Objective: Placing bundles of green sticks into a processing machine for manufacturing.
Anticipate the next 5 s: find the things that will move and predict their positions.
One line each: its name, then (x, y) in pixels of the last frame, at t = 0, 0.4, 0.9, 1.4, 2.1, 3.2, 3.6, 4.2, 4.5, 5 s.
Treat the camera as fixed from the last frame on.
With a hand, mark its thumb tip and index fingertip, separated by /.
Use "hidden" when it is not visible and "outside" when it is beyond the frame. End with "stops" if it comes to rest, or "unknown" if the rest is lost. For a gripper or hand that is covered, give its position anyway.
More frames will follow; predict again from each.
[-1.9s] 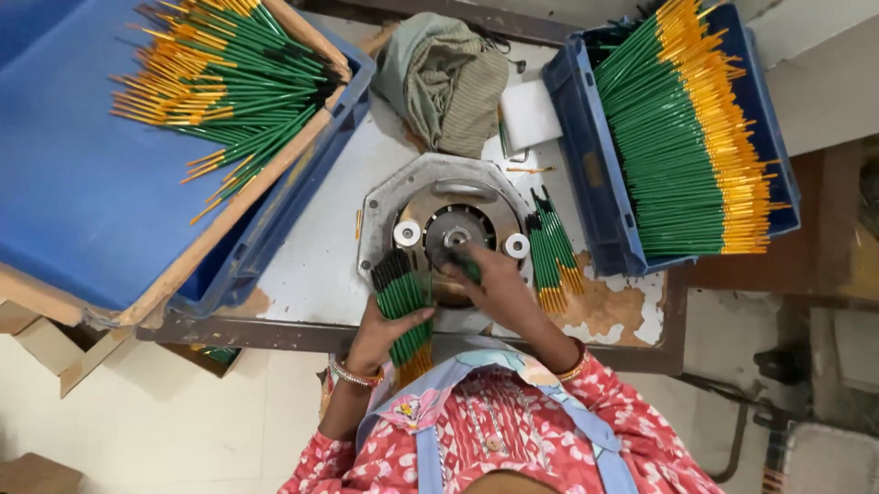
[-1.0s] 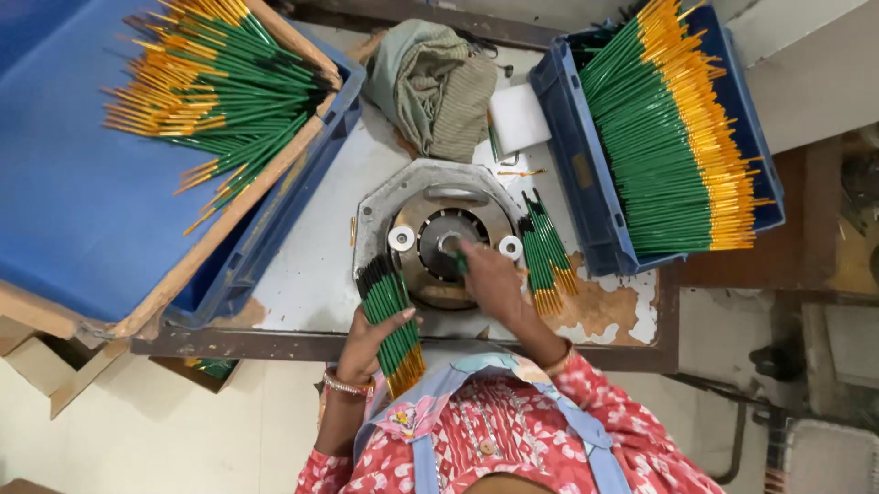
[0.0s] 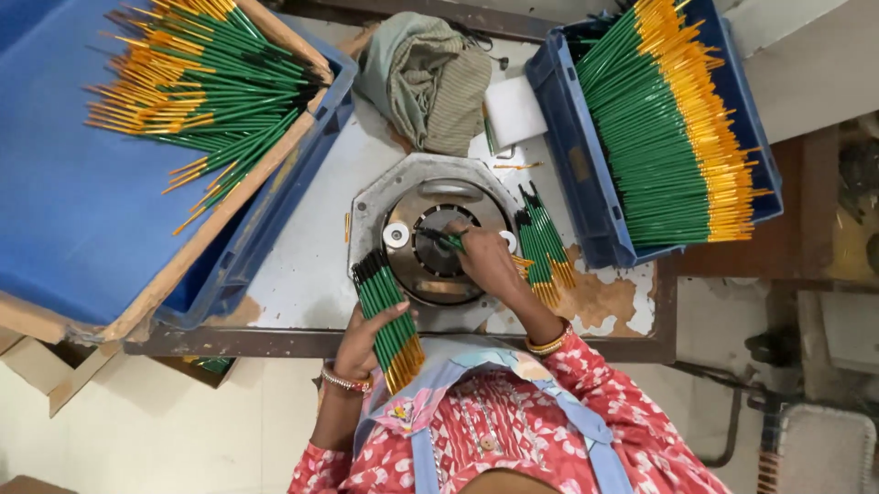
small bunch of green paintbrushes: (455, 243) (484, 237) (459, 248) (458, 248) (466, 250) (444, 287) (458, 243) (455, 236) (441, 291) (453, 244)
left hand: (400, 308)/(400, 295) (410, 318)/(406, 308) (399, 301)/(399, 292) (407, 312)/(402, 295) (398, 299)/(397, 288) (416, 317)/(409, 293) (399, 301)/(397, 286) (410, 311)/(410, 299) (421, 317)/(421, 306) (400, 305)/(400, 297)
right hand: (462, 247)/(452, 228) (466, 228)/(473, 221) (475, 254)/(465, 229) (463, 262)/(456, 232) (468, 262)/(470, 237) (432, 305)/(442, 285) (464, 253)/(462, 230) (457, 246)/(460, 225) (435, 305)/(444, 290) (458, 252)/(457, 234)

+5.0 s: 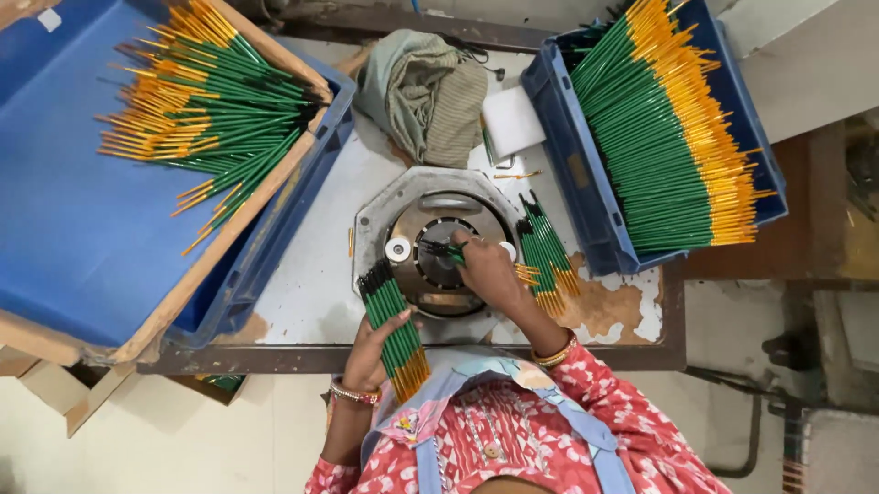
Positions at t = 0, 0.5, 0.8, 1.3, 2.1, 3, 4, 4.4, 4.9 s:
small bunch of green paintbrushes: (455, 252) (455, 272) (503, 256) (454, 247) (501, 260) (443, 307) (470, 251) (459, 298) (458, 254)
left hand: (404, 314)/(404, 307) (414, 321)/(412, 312) (410, 308)/(405, 297) (407, 314)/(405, 306) (413, 313)/(405, 299) (424, 321)/(421, 299) (413, 323)/(410, 309) (428, 327)/(423, 311) (407, 312)/(403, 306)
right hand: (460, 260)/(459, 242) (436, 284)/(436, 261) (474, 258)/(480, 244) (463, 258)/(455, 236) (473, 266)/(485, 246) (435, 323)/(442, 304) (467, 263)/(471, 239) (444, 312)/(447, 289) (464, 265)/(458, 239)

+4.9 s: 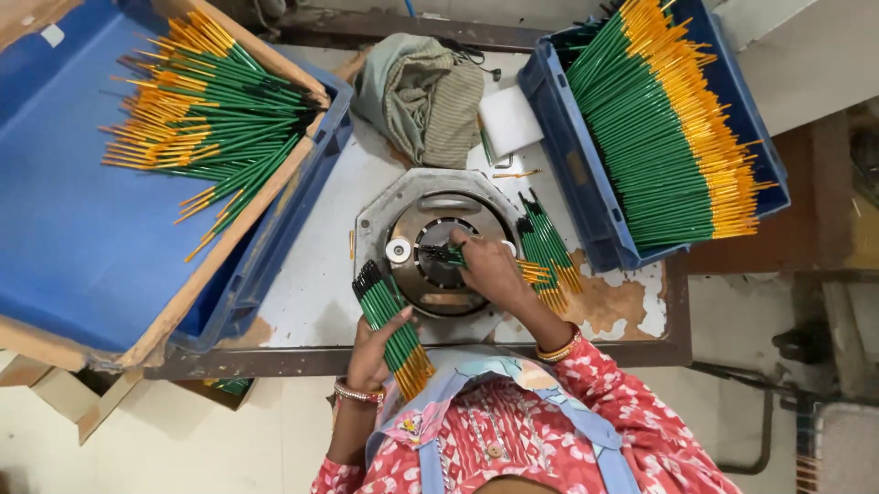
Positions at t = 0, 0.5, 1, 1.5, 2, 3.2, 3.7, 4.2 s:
bundle of green paintbrushes: (391, 328) (396, 331) (411, 330) (399, 334) (398, 332) (408, 327) (401, 313) (395, 301)
small bunch of green paintbrushes: (456, 254) (458, 253) (457, 312) (461, 264) (472, 259) (675, 127) hidden hidden
left hand: (406, 312)/(402, 306) (413, 322)/(412, 314) (433, 337)/(430, 324) (416, 327)/(403, 294) (409, 318)/(407, 310) (424, 318)/(413, 305) unknown
right hand: (463, 265)/(456, 239) (464, 267)/(461, 236) (441, 329)/(444, 306) (470, 276)/(461, 244) (483, 264)/(476, 245) (693, 114)/(698, 110) (696, 100)/(675, 56) (622, 118)/(623, 101)

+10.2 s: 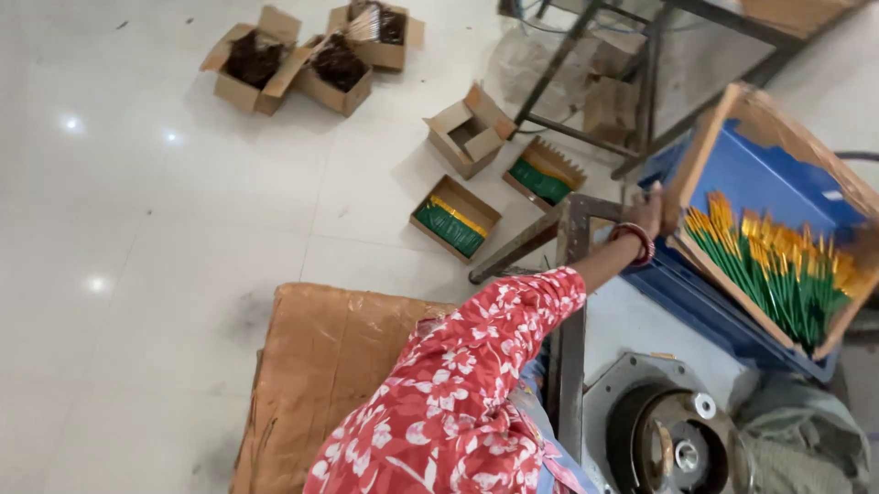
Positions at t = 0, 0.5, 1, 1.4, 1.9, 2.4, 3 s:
blue tray with cardboard rim: (776, 220) (767, 225) (745, 208) (685, 195) (735, 200) stops
left hand: (666, 186)/(645, 196) (640, 199)/(630, 209) (642, 196)/(631, 215) (576, 165)/(578, 179) (563, 145)/(556, 127) (699, 292)/(797, 294) (698, 255)/(747, 261)

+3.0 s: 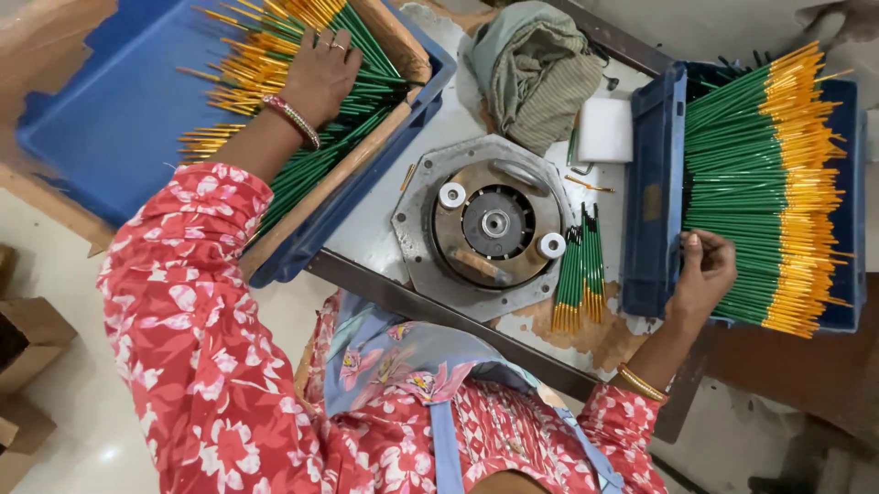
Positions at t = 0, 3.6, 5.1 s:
bundle of green paintbrushes: hidden (468, 240) (479, 278)
left hand: (334, 93)/(352, 48) (453, 232)/(463, 236) (497, 251)/(492, 238)
right hand: (693, 234)/(699, 233) (521, 167)/(525, 161) (687, 207)/(670, 209)

